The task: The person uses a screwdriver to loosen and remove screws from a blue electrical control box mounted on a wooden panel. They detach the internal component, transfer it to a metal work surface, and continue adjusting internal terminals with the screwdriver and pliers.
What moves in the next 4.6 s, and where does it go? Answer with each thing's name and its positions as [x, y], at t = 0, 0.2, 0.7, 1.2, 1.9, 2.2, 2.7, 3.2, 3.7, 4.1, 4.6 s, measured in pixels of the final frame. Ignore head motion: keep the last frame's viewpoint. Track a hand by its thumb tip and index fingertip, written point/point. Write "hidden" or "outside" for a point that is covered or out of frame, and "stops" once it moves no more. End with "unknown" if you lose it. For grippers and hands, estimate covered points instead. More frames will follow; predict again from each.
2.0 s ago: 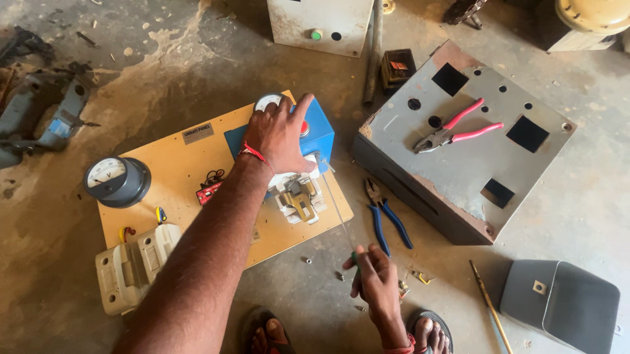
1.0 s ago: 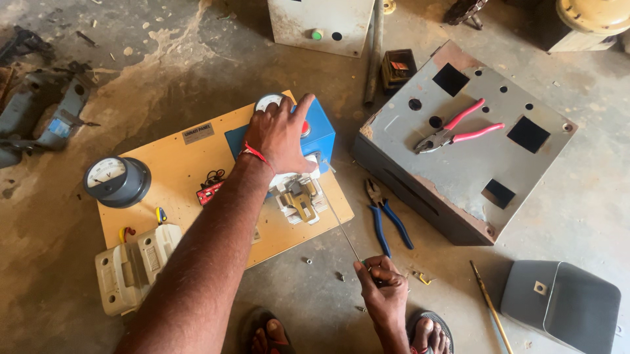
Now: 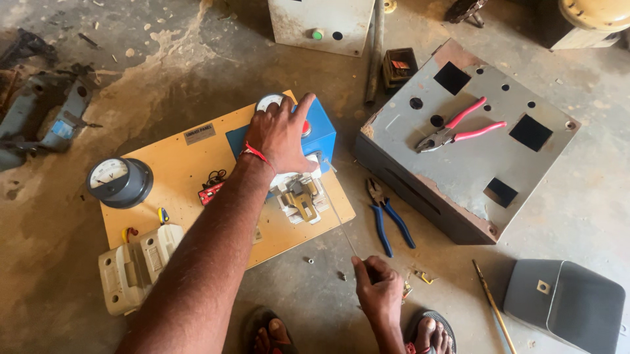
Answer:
green-handled screwdriver: [352, 248] [353, 248] [355, 247] [394, 247] [405, 246] stops
right hand: [357, 259]/[359, 269] [359, 259]/[362, 265] [360, 258]/[360, 261] [379, 228]/[382, 224] [321, 175]/[325, 177] [319, 174]/[327, 178] [320, 179]/[323, 185] [367, 201]/[364, 198] [346, 188]/[343, 184] [376, 252]/[380, 255] [453, 251]/[455, 248]

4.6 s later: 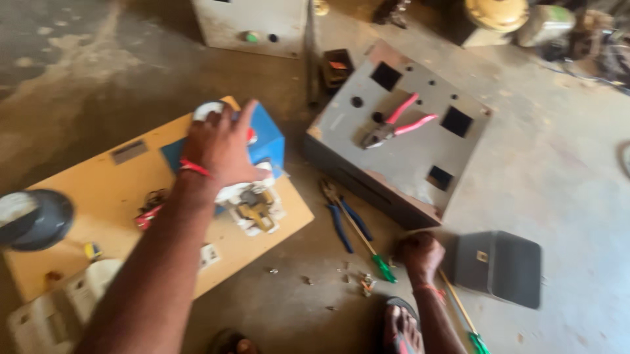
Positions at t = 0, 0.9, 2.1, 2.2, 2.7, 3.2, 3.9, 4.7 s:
white switch assembly with terminals: [254, 205] [258, 211] [371, 260] [372, 258] [351, 262] [322, 266] [290, 272] outside
wooden panel with blue control box: [156, 216] [156, 216] [156, 216] [156, 216] [142, 217] [76, 205] stops
left hand: [263, 175]/[250, 98] [274, 163]/[244, 103] [241, 267]/[247, 285] [222, 274]/[236, 284] [199, 238]/[217, 233] [239, 215]/[250, 217] [300, 327]/[271, 231] outside
right hand: [406, 237]/[408, 235] [247, 235]/[268, 216] [373, 286]/[382, 269] [389, 279]/[385, 267] [353, 292]/[368, 259] [337, 292]/[352, 257] [367, 291]/[358, 247] [591, 304]/[578, 289]

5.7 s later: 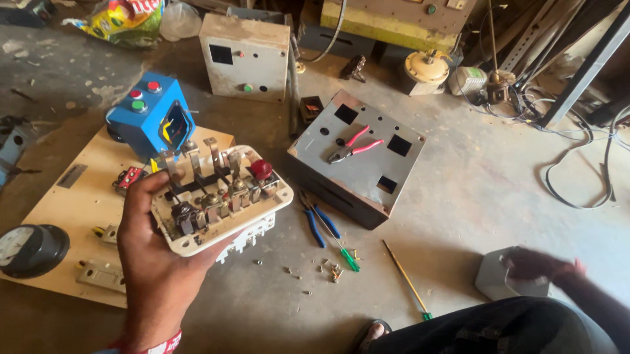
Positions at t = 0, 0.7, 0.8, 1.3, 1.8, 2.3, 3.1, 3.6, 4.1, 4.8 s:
green-handled screwdriver: [340, 246] [333, 241] [340, 247] [259, 301] [297, 299] [356, 291] [340, 320] [317, 301] [338, 247] [308, 288]
white switch assembly with terminals: [222, 200] [188, 193] [185, 189] [199, 193] [184, 201] [194, 204] [212, 202] [240, 204] [229, 202] [268, 201]
left hand: [238, 225]/[184, 178] [208, 217]/[143, 171] [206, 212]/[139, 168] [219, 218]/[151, 170] [209, 225]/[141, 178] [219, 227]/[151, 178] [236, 223]/[168, 173] [257, 226]/[200, 179] [234, 229]/[189, 181] [254, 212]/[228, 174]
right hand: [506, 274]/[509, 262] [329, 258]/[330, 255] [334, 261]/[332, 256] [263, 302]/[267, 303] [287, 300]/[287, 310] [333, 299]/[343, 301] [323, 333]/[329, 329] [312, 317]/[314, 313] [331, 264]/[328, 253] [270, 250]/[267, 234]

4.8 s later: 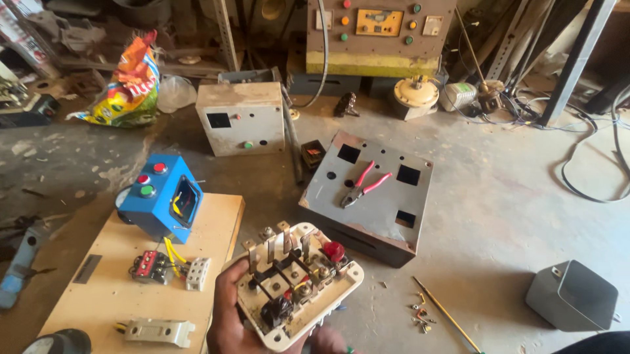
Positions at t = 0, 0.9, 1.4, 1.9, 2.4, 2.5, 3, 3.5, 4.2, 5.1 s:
green-handled screwdriver: [346, 349] [381, 241] [385, 245] [365, 267] [341, 310] [346, 311] outside outside outside [417, 262]
white switch assembly with terminals: [297, 285] [299, 285] [295, 280] [299, 264] [286, 293] [287, 294] [300, 310] [296, 310] [311, 305] [371, 280]
large grey metal enclosure with cutouts: [366, 197] [366, 193] [367, 195] [361, 210] [349, 242] stops
left hand: [286, 302]/[251, 263] [262, 285]/[237, 251] [310, 301]/[251, 258] [314, 288]/[263, 245] [304, 319]/[247, 270] [307, 322]/[245, 272] [321, 334]/[258, 290] [317, 334]/[259, 291] [331, 328]/[275, 285] [381, 323]/[341, 256]
right hand: [300, 316]/[294, 299] [376, 257]/[383, 222] [387, 251]/[383, 227] [348, 278]/[352, 255] [294, 307]/[309, 276] [294, 321]/[310, 288] outside outside [434, 347]/outside [396, 270]/[390, 264]

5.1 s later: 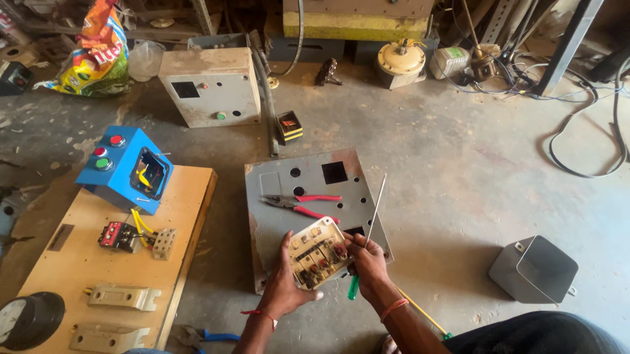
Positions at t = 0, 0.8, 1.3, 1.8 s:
green-handled screwdriver: [368, 237] [421, 200] [393, 218] [342, 204]
white switch assembly with terminals: [318, 254] [304, 244] [308, 237] [310, 229]
left hand: [322, 295]/[287, 230] [320, 273]/[282, 241] [295, 268]/[275, 232] [308, 257]/[294, 213]
right hand: [347, 244]/[342, 238] [417, 212]/[406, 193] [393, 243]/[379, 233] [334, 221]/[331, 222]

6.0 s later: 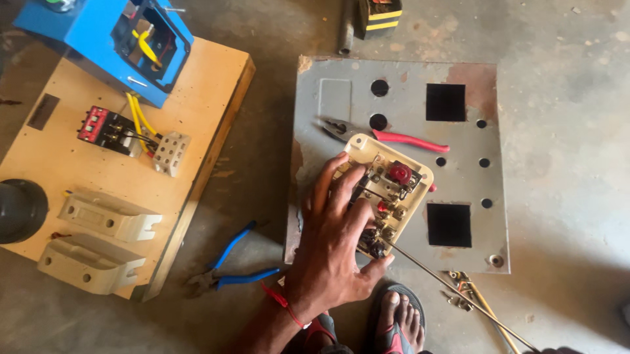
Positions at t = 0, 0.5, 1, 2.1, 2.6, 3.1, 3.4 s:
green-handled screwdriver: hidden [486, 305] [492, 301] [416, 179] [414, 177] [411, 173] [414, 181]
white switch assembly with terminals: [384, 195] [385, 195] [383, 193] [377, 198] [375, 199] stops
blue-handled pliers: [228, 268] [228, 268] [228, 268] [228, 268] [228, 268] [202, 223] [258, 228]
left hand: [386, 260]/[371, 221] [386, 263]/[371, 222] [385, 259]/[367, 222] [278, 210]/[268, 180] [244, 275]/[225, 225] [224, 205]/[202, 177] [283, 203]/[268, 174]

